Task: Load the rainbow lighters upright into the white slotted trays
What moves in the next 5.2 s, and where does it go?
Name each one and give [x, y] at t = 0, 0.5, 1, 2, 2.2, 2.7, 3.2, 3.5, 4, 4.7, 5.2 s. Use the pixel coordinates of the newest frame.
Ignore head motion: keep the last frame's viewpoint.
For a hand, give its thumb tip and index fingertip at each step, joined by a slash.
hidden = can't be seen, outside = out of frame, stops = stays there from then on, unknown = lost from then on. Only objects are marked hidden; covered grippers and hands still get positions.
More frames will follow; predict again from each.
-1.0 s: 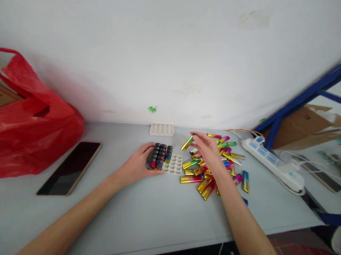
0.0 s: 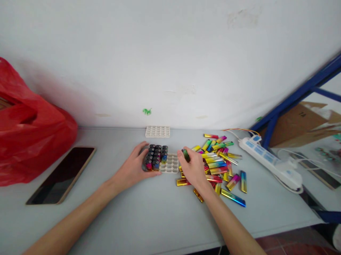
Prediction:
green and gold lighter: [186, 156] [186, 155] [174, 163] [164, 162] stops
red and gold lighter: [211, 136] [211, 136] [211, 136] [211, 136] [211, 137] [210, 133] [178, 141] [184, 152] [185, 156] [183, 158] [174, 164]
right hand: [178, 151]/[184, 162] [177, 150]/[182, 160] [170, 156]/[181, 167] [210, 135]/[206, 132] [211, 138]/[208, 137] [209, 135]/[207, 134] [177, 142]/[177, 139] [180, 142]/[179, 153] [175, 151]/[184, 164] [173, 155]/[179, 165] [166, 166]/[169, 171]

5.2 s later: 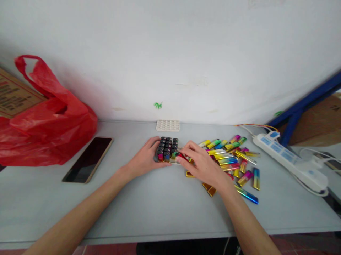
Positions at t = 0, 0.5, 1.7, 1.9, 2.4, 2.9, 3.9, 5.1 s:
red and gold lighter: [184, 156] [181, 156] [166, 158] stops
green and gold lighter: hidden hidden [216, 145] [214, 146] [211, 136] [195, 146] [193, 150] [178, 147]
left hand: [170, 164]/[166, 144] [171, 165]/[167, 143] [163, 165]/[162, 147] stops
right hand: [177, 156]/[180, 162] [175, 157]/[176, 160] [210, 147]/[209, 141] [212, 149]/[209, 142] [210, 136]/[207, 134] [192, 136]/[189, 145] [184, 145]/[191, 156] [187, 147]/[184, 138]

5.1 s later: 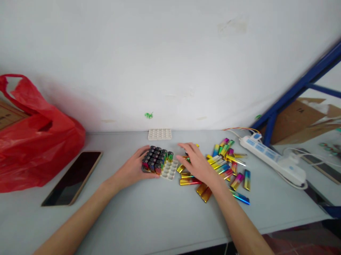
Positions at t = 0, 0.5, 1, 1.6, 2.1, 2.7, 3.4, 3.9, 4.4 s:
silver and gold lighter: [196, 147] [193, 148] [193, 143] [184, 151] [184, 154] [182, 154] [176, 158] [175, 160] [170, 158]
right hand: [179, 155]/[176, 147] [195, 151]/[191, 148] [189, 145]/[190, 143] [176, 149]/[183, 160] [177, 152]/[185, 162] [173, 152]/[179, 160] [170, 159]/[176, 165] [169, 161]/[171, 163] [168, 159]/[177, 166]

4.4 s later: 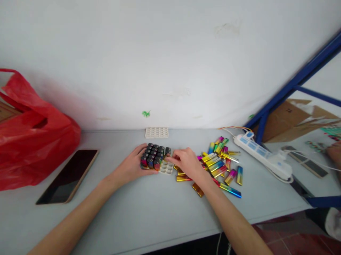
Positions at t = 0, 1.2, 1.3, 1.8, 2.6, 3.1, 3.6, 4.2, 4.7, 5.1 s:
magenta and gold lighter: hidden [188, 139] [190, 139] [189, 148] [179, 159] [179, 159] [178, 152] [171, 158] [166, 158] [166, 158]
right hand: [165, 157]/[174, 163] [192, 140]/[193, 136] [195, 137]/[194, 134] [187, 141]/[184, 140] [175, 150]/[180, 167] [175, 150]/[180, 166] [176, 149]/[174, 158] [167, 161]/[167, 160] [176, 150]/[179, 155] [221, 137]/[221, 133]

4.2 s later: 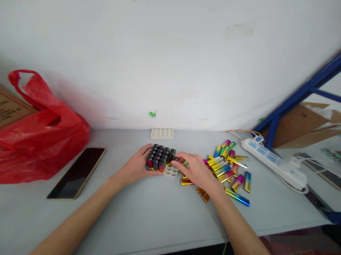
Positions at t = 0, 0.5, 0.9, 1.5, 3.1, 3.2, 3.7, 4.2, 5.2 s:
green and gold lighter: [231, 147] [231, 147] [231, 147] [230, 143] hidden [188, 146] [191, 152] [190, 152] [176, 159]
right hand: [171, 163]/[172, 162] [181, 152]/[184, 157] [227, 140]/[228, 137] [222, 142]/[225, 142] unknown

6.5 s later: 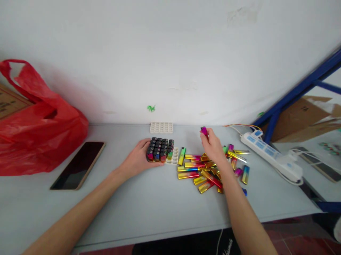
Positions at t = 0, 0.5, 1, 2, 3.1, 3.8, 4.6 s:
magenta and gold lighter: [205, 134] [186, 151] [185, 151] [176, 154] [168, 159] stops
red and gold lighter: hidden hidden hidden hidden hidden [222, 182] [208, 155]
right hand: [200, 134]/[199, 134] [175, 145]/[185, 159] [173, 146]/[182, 159] [170, 157]/[175, 161] [199, 158]/[199, 161] [216, 182]/[214, 177] [210, 145]/[203, 145]

